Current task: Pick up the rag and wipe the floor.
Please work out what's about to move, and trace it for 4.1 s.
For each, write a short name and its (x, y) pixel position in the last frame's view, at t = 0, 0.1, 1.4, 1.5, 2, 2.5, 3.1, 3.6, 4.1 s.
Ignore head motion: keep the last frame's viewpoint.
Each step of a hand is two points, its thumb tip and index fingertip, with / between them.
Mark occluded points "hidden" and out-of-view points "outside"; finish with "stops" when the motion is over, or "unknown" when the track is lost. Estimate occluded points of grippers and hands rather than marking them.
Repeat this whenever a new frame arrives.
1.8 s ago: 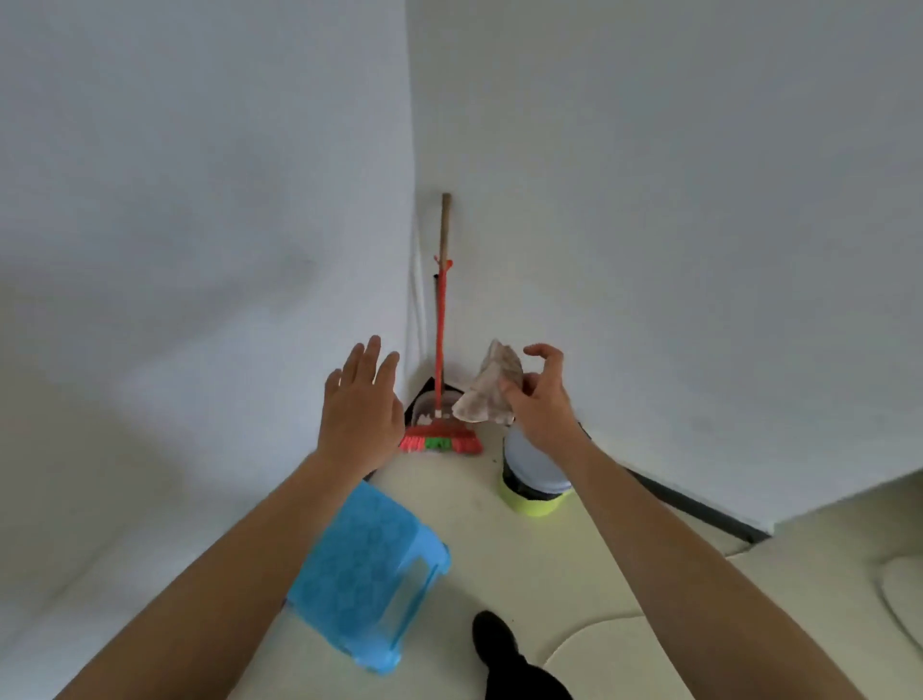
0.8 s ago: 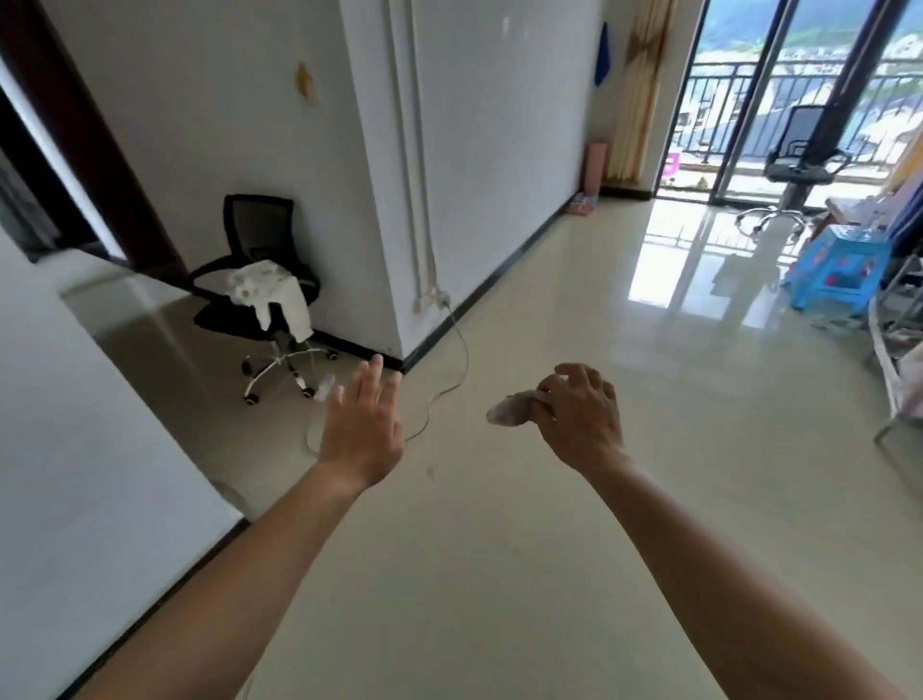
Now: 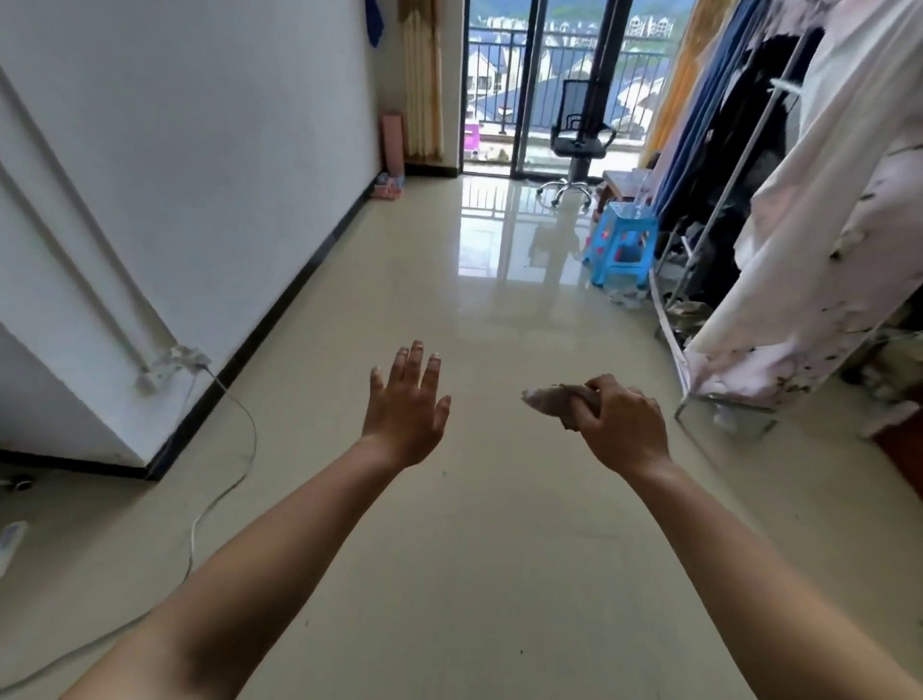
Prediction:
small grey-white rag: (557, 401) (594, 360) (529, 172) (514, 181) (480, 248) (461, 345) (456, 386) (459, 389) (454, 372)
left hand: (446, 396)/(433, 355) (490, 354)/(477, 317) (490, 179)/(474, 172) (480, 188)/(462, 183) (473, 264)/(458, 269) (461, 364)/(450, 371) (428, 397)/(418, 399) (429, 400)/(417, 399) (425, 389)/(416, 392)
right hand: (576, 397)/(589, 396) (613, 358)/(626, 359) (534, 166)/(535, 169) (518, 175)/(519, 179) (482, 244)/(484, 247) (463, 340)/(465, 342) (462, 380)/(455, 386) (468, 387)/(463, 392) (463, 376)/(450, 375)

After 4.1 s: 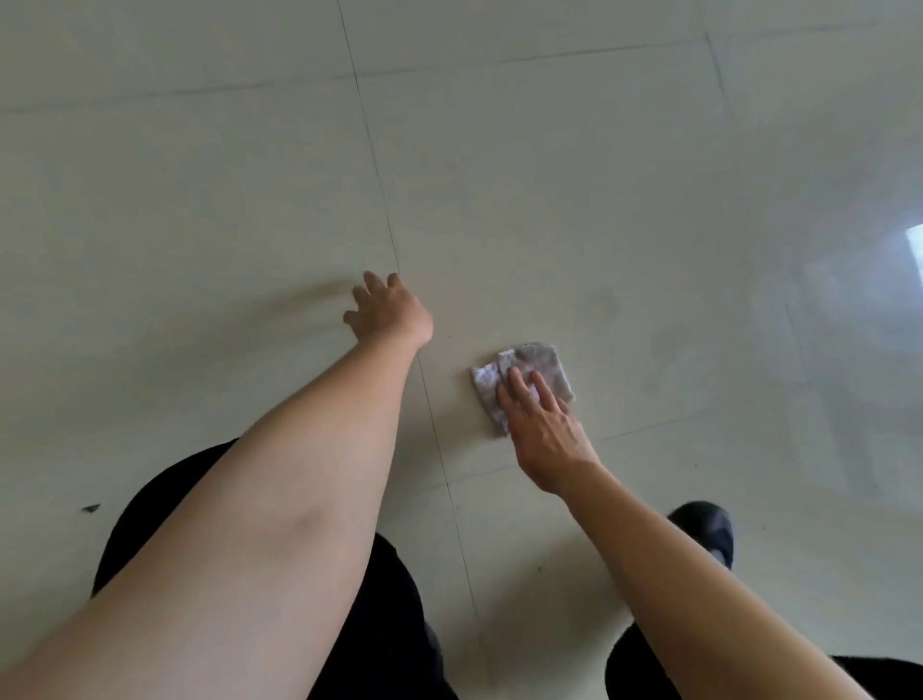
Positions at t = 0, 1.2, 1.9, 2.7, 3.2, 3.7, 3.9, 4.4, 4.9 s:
small grey-white rag: (521, 384) (416, 135) (493, 158) (447, 293) (612, 268) (648, 315) (627, 349) (714, 383) (789, 359)
left hand: (402, 311)/(389, 284) (363, 224)/(338, 189) (365, 224)/(338, 188) (365, 225)/(338, 192) (410, 234)/(402, 197) (478, 271)/(482, 243) (481, 270)/(484, 241) (478, 269)/(481, 240) (471, 274)/(477, 242)
right hand: (515, 421)/(506, 371) (405, 168)/(395, 134) (474, 190)/(477, 161) (453, 335)/(440, 297) (583, 290)/(596, 264) (628, 338)/(636, 311) (586, 372)/(612, 344) (682, 379)/(710, 373) (758, 359)/(783, 352)

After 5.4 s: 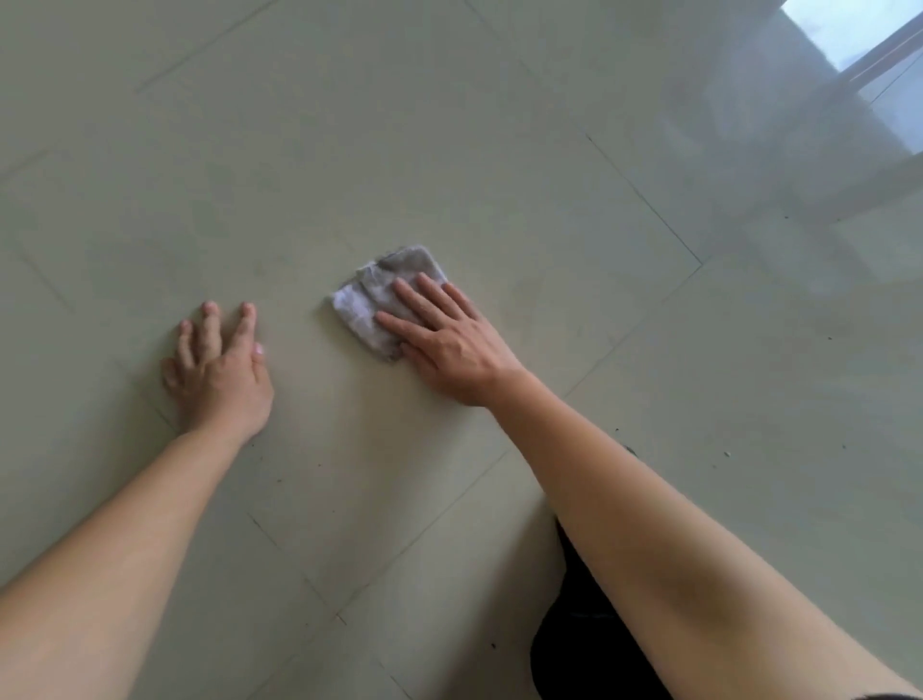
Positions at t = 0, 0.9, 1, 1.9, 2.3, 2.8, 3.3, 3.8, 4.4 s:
small grey-white rag: (388, 299) (535, 148) (605, 148) (428, 85) (355, 82) (290, 188) (373, 27) outside (318, 89)
left hand: (253, 351)/(245, 311) (219, 296)/(176, 259) (211, 282)/(172, 248) (222, 292)/(184, 258) (219, 288)/(177, 253) (196, 262)/(168, 246) (189, 225)/(152, 200) (189, 223)/(158, 205) (186, 218)/(154, 192)
right hand: (407, 348)/(386, 316) (517, 189)/(531, 142) (570, 175)/(598, 143) (408, 133)/(415, 90) (366, 117)/(345, 77) (322, 229)/(285, 195) (369, 83)/(365, 33) outside (333, 129)/(313, 96)

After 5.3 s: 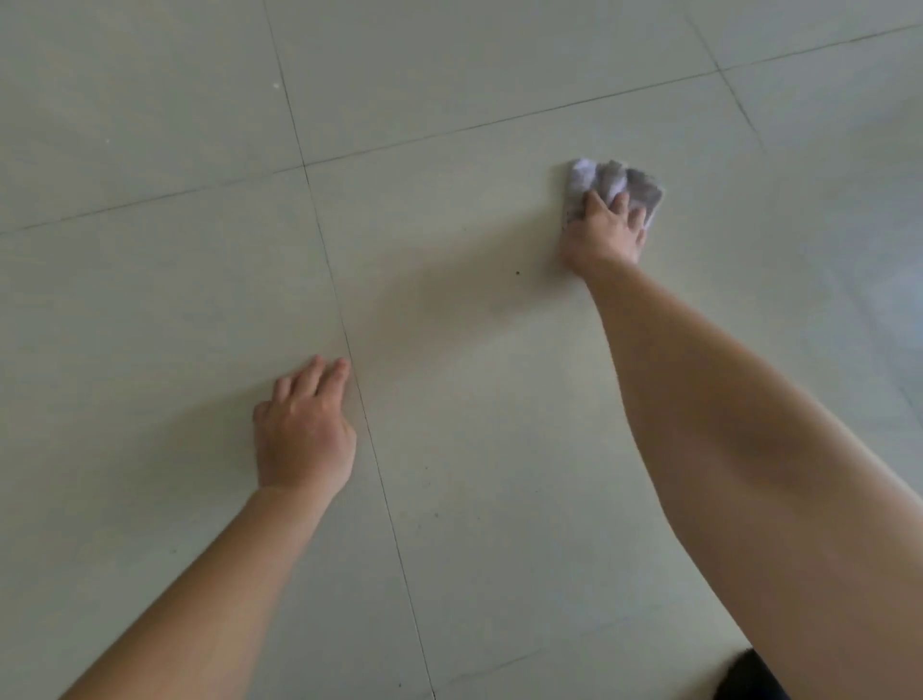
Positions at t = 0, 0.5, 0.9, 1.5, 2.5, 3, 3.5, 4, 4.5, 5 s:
small grey-white rag: (613, 193) (502, 519) (535, 552) (919, 430) outside outside (863, 304) outside outside (886, 138)
left hand: (326, 427)/(336, 375) (336, 414)/(327, 361) (459, 428)/(473, 366) (749, 519)/(746, 453) (862, 334)/(843, 286) (875, 345)/(863, 288) (804, 238)/(799, 194) (783, 256)/(779, 222) (782, 206)/(750, 171) (779, 207)/(753, 172)
right hand: (579, 226)/(588, 195) (535, 593)/(497, 529) (544, 622)/(531, 550) (918, 480)/(909, 425) outside outside (884, 357)/(846, 320) outside outside (895, 173)/(878, 147)

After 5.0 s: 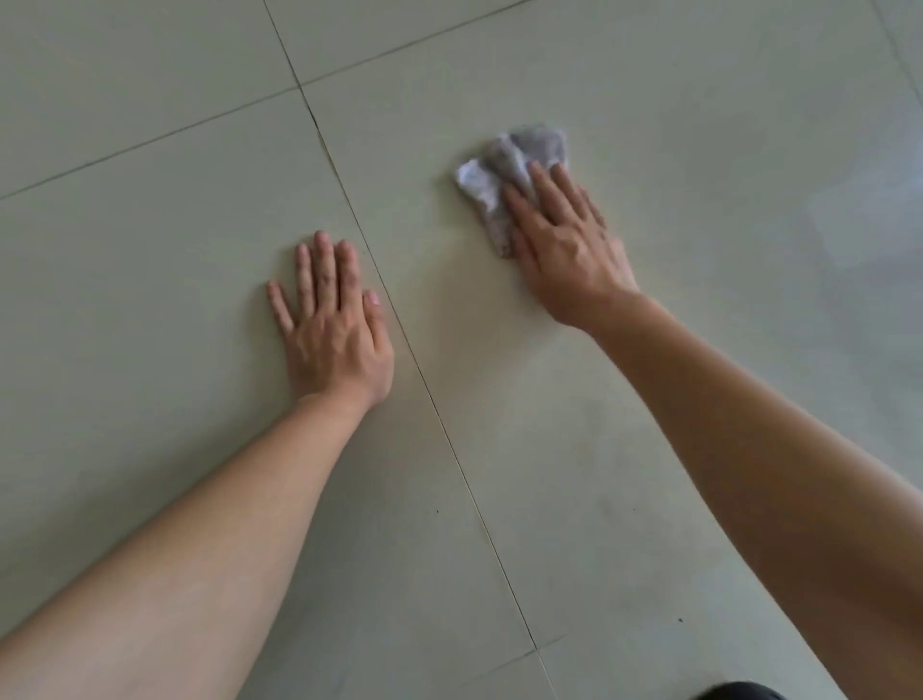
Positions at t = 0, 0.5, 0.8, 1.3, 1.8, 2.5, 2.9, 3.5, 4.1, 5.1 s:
small grey-white rag: (511, 179) (345, 131) (521, 29) (626, 98) (609, 234) (575, 65) outside (836, 70) outside (896, 153)
left hand: (364, 296)/(336, 245) (365, 294)/(335, 247) (367, 295)/(337, 246) (369, 296)/(339, 246) (435, 249)/(400, 204) (541, 201)/(510, 143) (549, 200)/(510, 142) (585, 170)/(531, 133) (694, 144)/(666, 82) (660, 142)/(650, 91)
right hand: (520, 230)/(513, 186) (359, 185)/(337, 136) (498, 84)/(503, 36) (606, 144)/(614, 101) (615, 280)/(607, 230) (579, 112)/(568, 65) (620, 41)/outside (798, 114)/(817, 63) outside (859, 186)/(879, 144)

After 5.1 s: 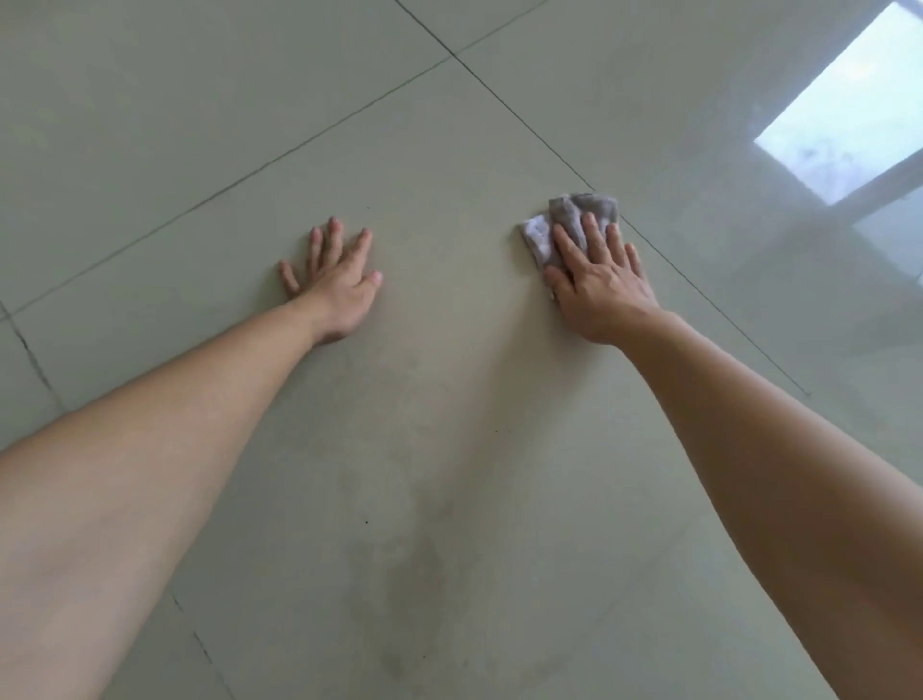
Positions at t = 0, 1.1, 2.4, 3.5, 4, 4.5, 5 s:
small grey-white rag: (570, 231) (403, 496) (515, 567) (665, 259) (788, 366) (476, 569) outside
left hand: (375, 272)/(360, 231) (295, 393)/(281, 350) (447, 460)/(426, 402) (402, 409)/(386, 362) (401, 409)/(386, 364) (401, 410)/(388, 363) (323, 563)/(338, 491)
right hand: (551, 265)/(561, 224) (427, 561)/(398, 507) (545, 640)/(514, 580) (636, 292)/(649, 254) (759, 399)/(781, 362) (525, 613)/(488, 569) outside

